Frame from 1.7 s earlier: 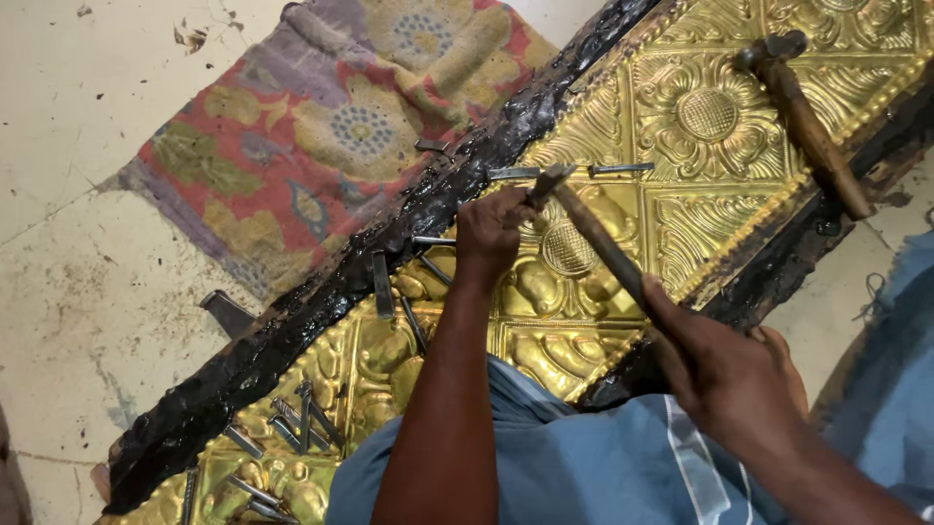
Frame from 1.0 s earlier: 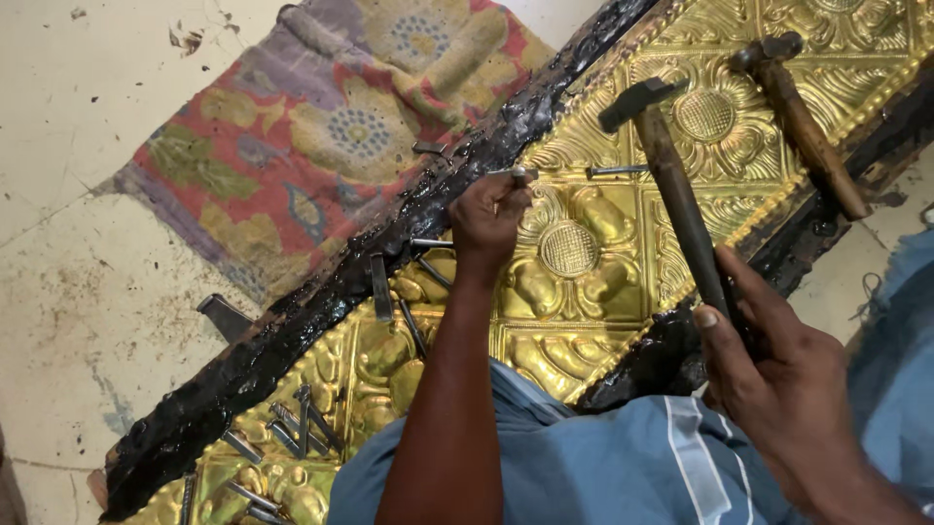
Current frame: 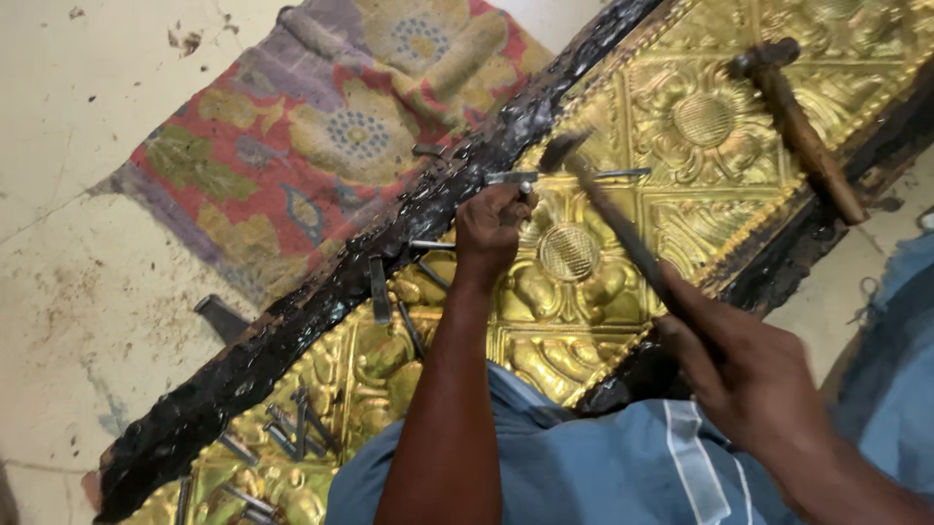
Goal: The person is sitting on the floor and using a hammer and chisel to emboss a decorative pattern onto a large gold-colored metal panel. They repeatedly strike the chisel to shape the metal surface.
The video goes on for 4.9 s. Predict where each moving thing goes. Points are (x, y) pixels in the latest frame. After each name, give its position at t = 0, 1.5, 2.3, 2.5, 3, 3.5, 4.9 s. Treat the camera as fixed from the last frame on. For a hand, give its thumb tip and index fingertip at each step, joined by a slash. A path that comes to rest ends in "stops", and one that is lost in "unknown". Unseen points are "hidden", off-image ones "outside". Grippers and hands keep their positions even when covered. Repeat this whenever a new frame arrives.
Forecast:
cross-peen hammer with long dark handle: (625, 233) (739, 166) (689, 207) (703, 232) (679, 231) (857, 190) (785, 195)
slim steel punch: (522, 193) (523, 189) (510, 169) (525, 178) (543, 180) (542, 184) (542, 188)
left hand: (521, 197)/(526, 189) (517, 194)/(527, 192) (507, 171)/(515, 155) (525, 179)/(526, 156) (545, 189)/(545, 177) (539, 187)/(543, 186) (534, 195)/(540, 181)
right hand: (672, 332)/(676, 273) (701, 308)/(736, 236) (713, 348)/(743, 280) (721, 353)/(743, 289) (704, 347)/(727, 286) (770, 322)/(817, 251) (728, 314)/(748, 260)

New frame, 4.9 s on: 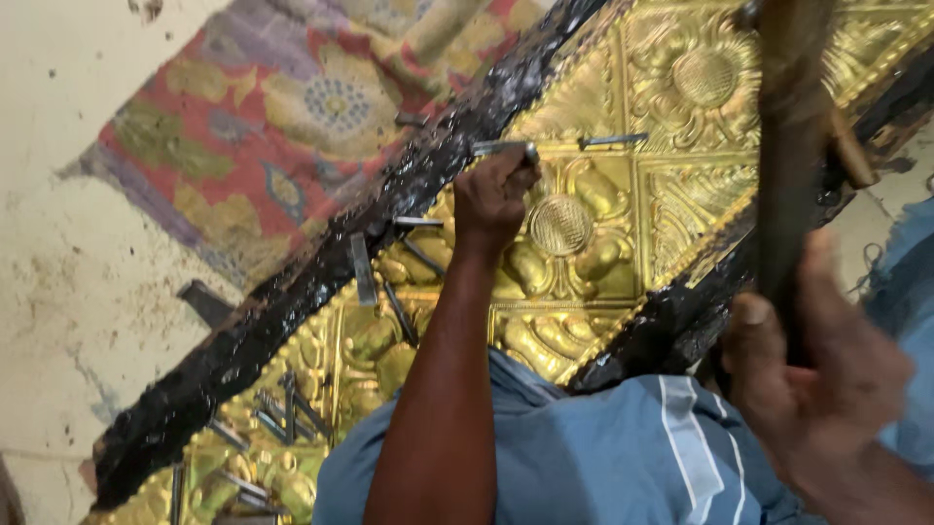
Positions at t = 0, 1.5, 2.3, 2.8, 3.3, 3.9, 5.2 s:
cross-peen hammer with long dark handle: (788, 160) (883, 161) (745, 144) (607, 181) (700, 231) (701, 319) (718, 146)
slim steel punch: (530, 157) (521, 150) (519, 146) (507, 154) (418, 131) (503, 217) (525, 160)
left hand: (521, 166)/(527, 150) (515, 156)/(517, 151) (517, 159)/(516, 146) (519, 156)/(513, 148) (441, 122)/(437, 124) (510, 177)/(500, 175) (501, 168)/(498, 146)
right hand: (722, 290)/(745, 232) (805, 257)/(836, 196) (712, 261)/(730, 194) (676, 274)/(671, 211) (741, 340)/(749, 283) (725, 419)/(746, 372) (717, 209)/(728, 170)

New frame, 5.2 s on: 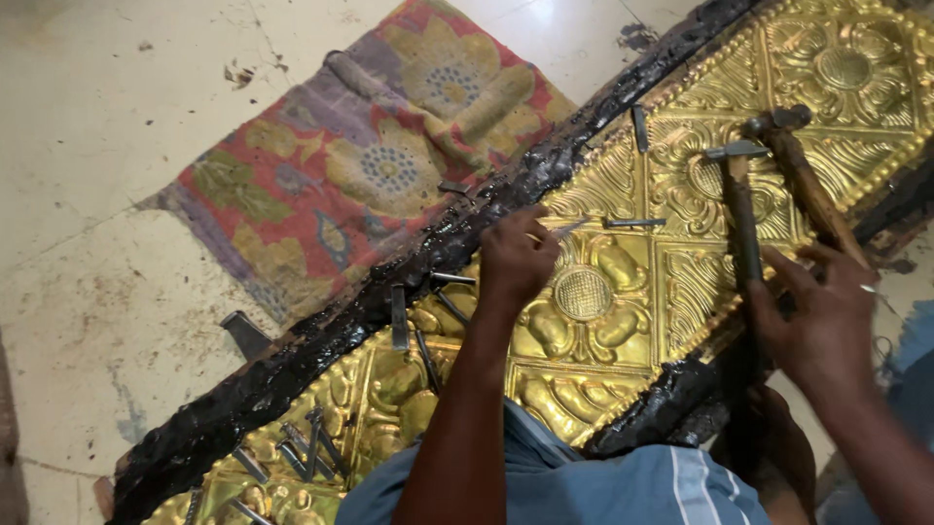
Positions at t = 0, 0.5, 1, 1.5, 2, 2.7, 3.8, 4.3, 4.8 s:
ball-peen hammer with brown wooden handle: (810, 190) (810, 190) (810, 190) (791, 125) (816, 174) (863, 265) (611, 214) (634, 190) (682, 155)
slim steel punch: (562, 230) (624, 217) (697, 200) (784, 181) stops
narrow dark steel chisel: (633, 223) (633, 223) (686, 191) (698, 186) stops
thick wide steel chisel: (398, 316) (398, 316) (398, 316) (398, 316) (445, 270) (508, 207) (535, 209) stops
left hand: (550, 234)/(548, 216) (537, 208)/(521, 189) (494, 211)/(488, 195) (327, 207)/(321, 192) (439, 311)/(411, 281) (516, 224)/(509, 200) (543, 223)/(532, 204) (546, 228)/(543, 206) (541, 226)/(542, 206)
right hand: (748, 288)/(758, 254) (705, 203)/(714, 171) (702, 195)/(699, 186) (798, 354)/(789, 362) (804, 383)/(787, 382) (762, 362)/(756, 372) (652, 261)/(665, 257) (673, 254)/(673, 235) (699, 249)/(709, 246)

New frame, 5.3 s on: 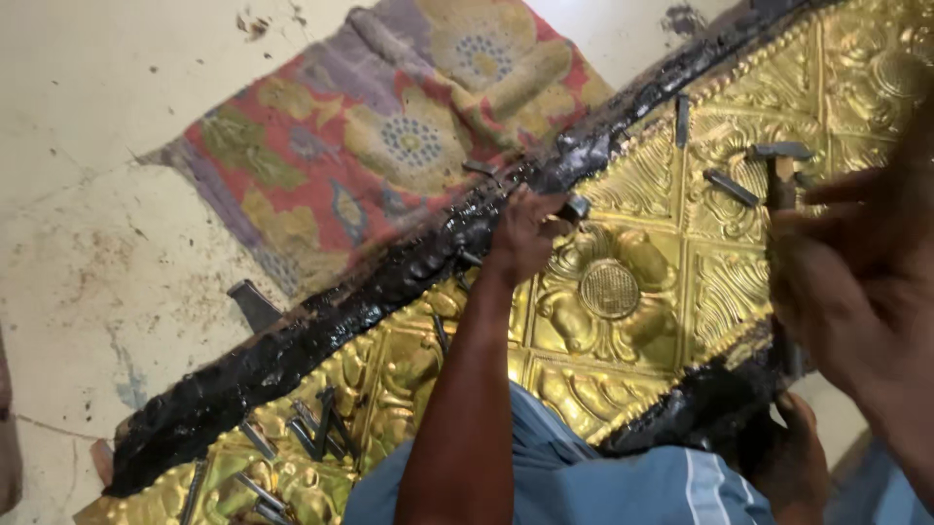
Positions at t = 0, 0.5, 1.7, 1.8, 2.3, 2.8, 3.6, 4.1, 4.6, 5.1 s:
ball-peen hammer with brown wooden handle: (905, 175) (902, 184) (833, 132) (761, 172) (621, 223) (645, 195) (656, 203) (688, 201) (775, 139) (907, 165)
thick wide steel chisel: (574, 210) (570, 213) (548, 209) (549, 217) (543, 207) (558, 206) (569, 203) (576, 214) (568, 208) (568, 209)
left hand: (564, 221)/(564, 198) (559, 222)/(567, 204) (536, 221)/(544, 198) (539, 225)/(548, 207) (548, 215)/(549, 202) (567, 209)/(556, 193) (568, 216)/(565, 197) (569, 216)/(560, 197) (567, 222)/(571, 210) (565, 218)/(564, 200)
right hand: (765, 262)/(772, 259) (744, 271)/(767, 238) (715, 260)/(732, 237) (693, 260)/(704, 231) (674, 293)/(683, 285) (691, 268)/(693, 247) (697, 270)/(704, 250) (722, 284)/(722, 271) (741, 253)/(770, 231) (758, 240)/(752, 228)

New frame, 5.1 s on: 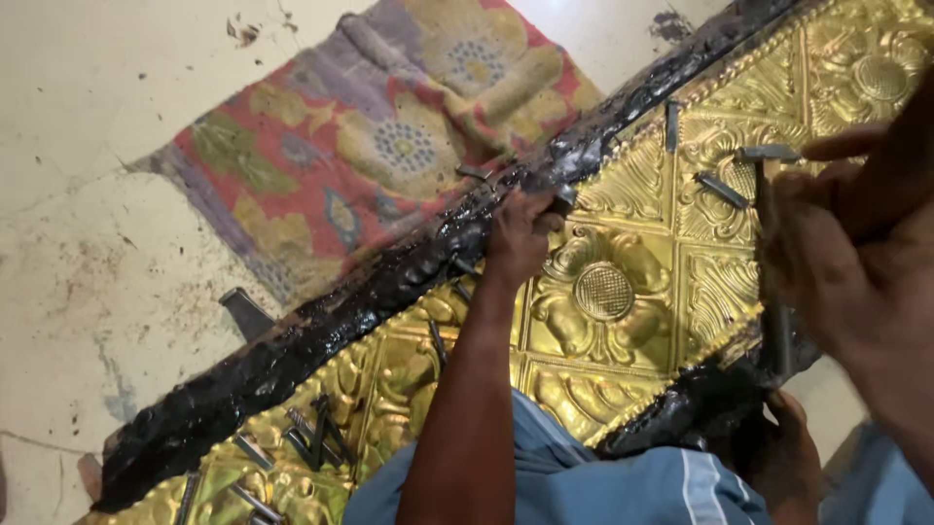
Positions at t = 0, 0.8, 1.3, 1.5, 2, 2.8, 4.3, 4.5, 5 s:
ball-peen hammer with brown wooden handle: (897, 160) (767, 172) (701, 124) (699, 132) (779, 76) (638, 193) (931, 101) (651, 188) (744, 120)
thick wide steel chisel: (560, 203) (508, 170) (541, 194) (544, 177) (508, 168) (536, 214) (546, 190) (552, 205) (563, 189)
left hand: (557, 212)/(556, 194) (543, 179)/(536, 159) (556, 207)/(553, 191) (551, 195)/(542, 178) (537, 188)/(531, 167) (546, 209)/(538, 188) (550, 203)/(545, 184) (559, 202)/(550, 182) (568, 213)/(565, 194)
right hand: (751, 235)/(745, 222) (720, 256)/(736, 234) (673, 264)/(674, 241) (710, 241)/(710, 206) (741, 212)/(744, 166) (669, 252)/(682, 226) (768, 205)/(779, 165) (678, 259)/(689, 240) (741, 234)/(750, 216)

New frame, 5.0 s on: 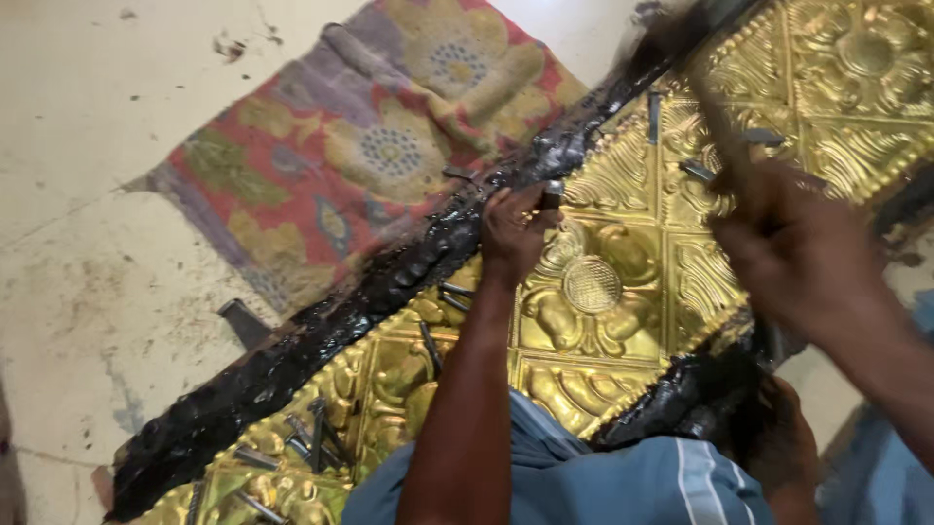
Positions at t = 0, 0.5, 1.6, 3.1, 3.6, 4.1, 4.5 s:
cross-peen hammer with long dark handle: (759, 143) (759, 143) (759, 143) (759, 143) (812, 236) (747, 323) (730, 354)
ball-peen hammer with brown wooden handle: (715, 117) (871, 67) (651, 181) (875, 196) (861, 174) hidden hidden
thick wide steel chisel: (550, 197) (552, 203) (537, 212) (420, 366) (423, 389) stops
left hand: (558, 220)/(554, 202) (562, 212)/(553, 192) (545, 217)/(540, 201) (412, 367)/(393, 349) (383, 284)/(360, 287) (508, 277)/(500, 300) (633, 438)/(611, 403)
right hand: (722, 230)/(730, 212) (774, 198)/(781, 218) (688, 245)/(705, 225) (852, 252)/(885, 214) (772, 285)/(809, 236) (766, 395)/(776, 367) (751, 430)/(755, 380)

